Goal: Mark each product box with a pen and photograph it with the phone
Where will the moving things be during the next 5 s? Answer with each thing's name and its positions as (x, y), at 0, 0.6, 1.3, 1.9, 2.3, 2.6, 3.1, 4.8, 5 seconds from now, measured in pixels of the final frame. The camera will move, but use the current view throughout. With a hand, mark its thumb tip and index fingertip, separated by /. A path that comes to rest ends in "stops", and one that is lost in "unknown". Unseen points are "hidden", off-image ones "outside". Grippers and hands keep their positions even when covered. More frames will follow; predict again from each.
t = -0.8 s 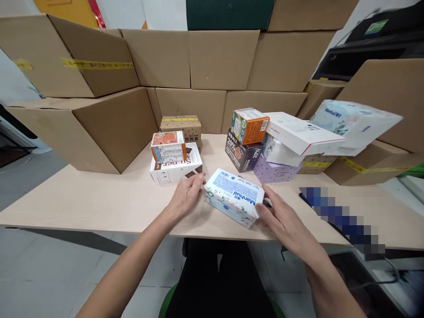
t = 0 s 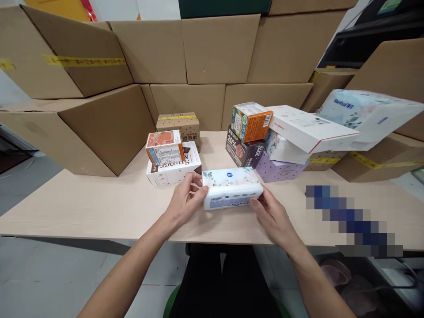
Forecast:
small white and blue floral tissue pack: (232, 187) (232, 188) (231, 187) (235, 188) (237, 197) (243, 201) (236, 195) (244, 198) (244, 198)
clear and black pen: hidden hidden (267, 196) (286, 175) (320, 202) (340, 200) (277, 177) (334, 185) (282, 199)
left hand: (207, 186)/(203, 181) (207, 186)/(204, 178) (217, 205)/(204, 168) (215, 204)/(208, 169) (208, 209)/(220, 188) (204, 213)/(223, 202) (237, 223)/(250, 212) (231, 217)/(242, 210) (232, 219)/(240, 211)
right hand: (251, 198)/(249, 181) (253, 198)/(247, 182) (261, 195)/(263, 196) (276, 186)/(280, 186) (291, 188)/(292, 187) (305, 182)/(296, 177) (249, 177)/(246, 183) (298, 192)/(296, 195) (281, 206)/(282, 205)

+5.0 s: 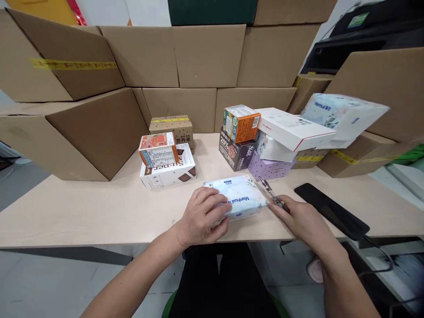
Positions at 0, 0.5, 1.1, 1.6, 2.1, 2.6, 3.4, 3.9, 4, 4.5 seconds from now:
black smartphone with cable: (331, 210) (331, 210) (323, 202) (326, 204) (303, 197) (271, 201) (265, 199) stops
right hand: (272, 203)/(273, 202) (262, 197)/(260, 195) (312, 206)/(327, 198) (321, 208)/(330, 202) (288, 208)/(306, 186) (260, 211)/(278, 185) (255, 210)/(272, 185) stops

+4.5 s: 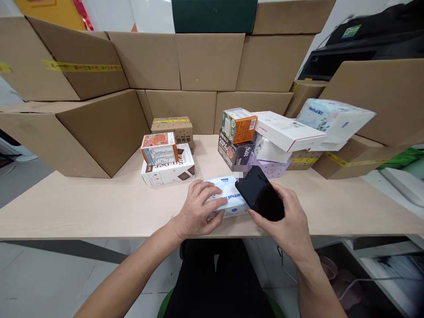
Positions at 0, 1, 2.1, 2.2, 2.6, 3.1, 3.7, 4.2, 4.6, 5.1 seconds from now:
small white and blue floral tissue pack: (227, 195) (232, 195) (200, 158) (179, 125) (165, 114) (158, 119) stops
black smartphone with cable: (260, 194) (312, 197) (324, 202) stops
small orange and teal printed box: (239, 125) (239, 125) (239, 125) (239, 125) (239, 125) (241, 124) (218, 185) (221, 179) (224, 181) (225, 185)
left hand: (220, 210)/(228, 203) (222, 213)/(220, 185) (194, 176)/(189, 154) (178, 144)/(165, 123) (182, 119)/(158, 102) (247, 132)/(233, 101) (212, 208)/(213, 176) (223, 198)/(216, 161) (222, 206)/(211, 163) (221, 206)/(215, 167)
right hand: (253, 207)/(267, 183) (305, 203)/(319, 196) (276, 197)/(274, 199) (276, 198)/(273, 200) (273, 199)/(270, 201) (275, 199)/(273, 201) (272, 200)/(269, 199) (228, 192)/(234, 176) (234, 190)/(234, 179) (218, 203)/(237, 175)

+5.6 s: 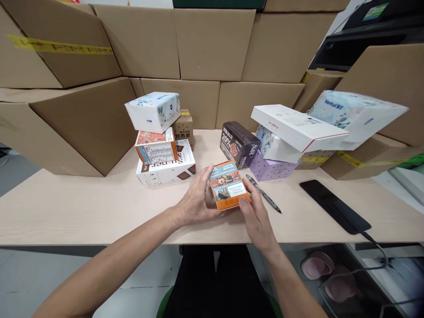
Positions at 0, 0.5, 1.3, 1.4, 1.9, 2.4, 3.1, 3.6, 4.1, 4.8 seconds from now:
clear and black pen: (264, 194) (264, 194) (264, 194) (264, 194) (258, 187) (261, 184) (285, 191) (284, 192) (282, 190) (287, 191)
left hand: (226, 212)/(212, 163) (225, 211)/(216, 168) (223, 209)/(216, 166) (222, 208)/(217, 167) (220, 204)/(215, 166) (221, 204)/(216, 165) (217, 206)/(222, 170) stops
right hand: (240, 196)/(240, 179) (224, 208)/(242, 180) (247, 194)/(242, 182) (245, 195)/(241, 182) (253, 193)/(257, 183) (264, 194)/(266, 196) (251, 183)/(250, 183) (252, 186)/(249, 192) (249, 185)/(248, 192) (255, 183)/(252, 190)

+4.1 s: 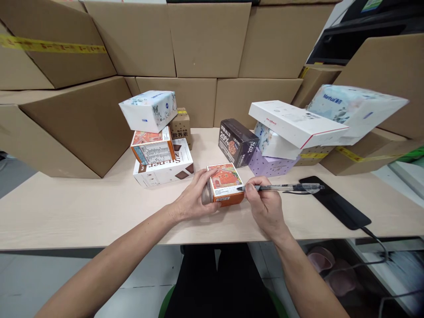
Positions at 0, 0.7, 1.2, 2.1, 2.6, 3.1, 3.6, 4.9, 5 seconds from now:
clear and black pen: (280, 187) (288, 189) (259, 184) (268, 195) stops
black smartphone with cable: (335, 202) (335, 202) (335, 202) (324, 196) (320, 193) (275, 201) (268, 202) (339, 196) (340, 197)
right hand: (248, 183)/(247, 191) (254, 181)/(250, 188) (256, 195)/(268, 202) unknown

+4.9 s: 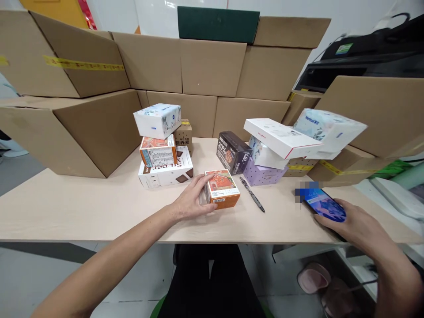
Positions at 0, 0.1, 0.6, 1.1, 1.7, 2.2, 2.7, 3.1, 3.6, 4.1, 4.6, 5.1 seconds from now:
black smartphone with cable: (323, 204) (324, 205) (332, 209) stops
small orange and teal printed box: (221, 189) (221, 190) (221, 176) (211, 162) (206, 145) stops
dark brown 20% snack box: (233, 152) (233, 152) (233, 152) (232, 150) (245, 153) (232, 182) (235, 191) (225, 184) (230, 183) (225, 193) (227, 186) (229, 186)
left hand: (214, 206)/(214, 174) (214, 206)/(214, 175) (217, 191)/(231, 184) (214, 177)/(224, 169) (218, 160)/(222, 151) (206, 195)/(214, 174) (205, 184)/(207, 172) (207, 181)/(207, 171) (208, 194)/(205, 169) (201, 178)/(201, 182) (208, 194)/(196, 159) (207, 197)/(206, 172)
right hand: (318, 209)/(327, 203) (318, 207)/(329, 207) (297, 195)/(299, 191) (230, 152)/(236, 143) (251, 177)/(263, 152) (249, 195)/(253, 181) (257, 181)/(261, 165) (246, 183)/(248, 169) (246, 192)/(247, 170) (257, 182)/(249, 183) (249, 192)/(257, 170) (251, 195)/(252, 174)

